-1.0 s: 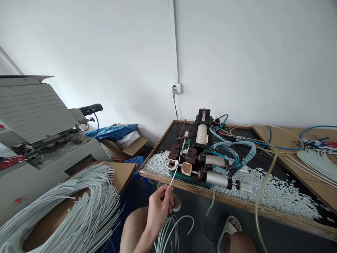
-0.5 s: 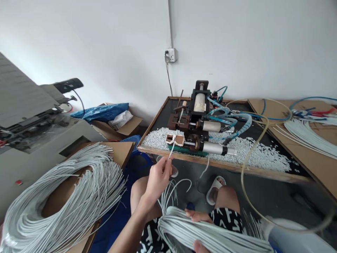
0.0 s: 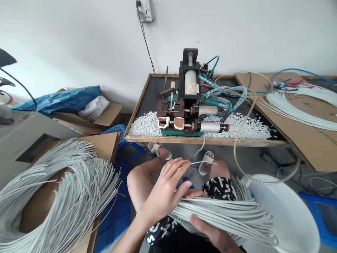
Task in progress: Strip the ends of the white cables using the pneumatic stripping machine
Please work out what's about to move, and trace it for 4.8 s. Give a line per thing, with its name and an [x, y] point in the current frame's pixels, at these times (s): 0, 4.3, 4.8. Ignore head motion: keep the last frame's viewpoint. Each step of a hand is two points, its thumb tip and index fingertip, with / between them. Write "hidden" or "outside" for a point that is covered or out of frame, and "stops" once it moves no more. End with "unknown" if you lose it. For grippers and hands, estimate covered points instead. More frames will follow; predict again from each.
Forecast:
left hand: [190, 184]/[193, 165] [168, 139]/[171, 147] [166, 139]/[170, 143]

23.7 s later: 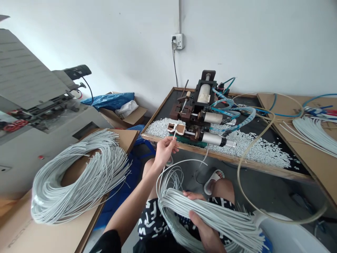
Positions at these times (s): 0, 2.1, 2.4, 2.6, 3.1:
left hand: [179, 140]/[177, 141] [176, 143]/[177, 149] [176, 140]/[178, 143] [177, 140]/[178, 146] [173, 146]/[176, 152]

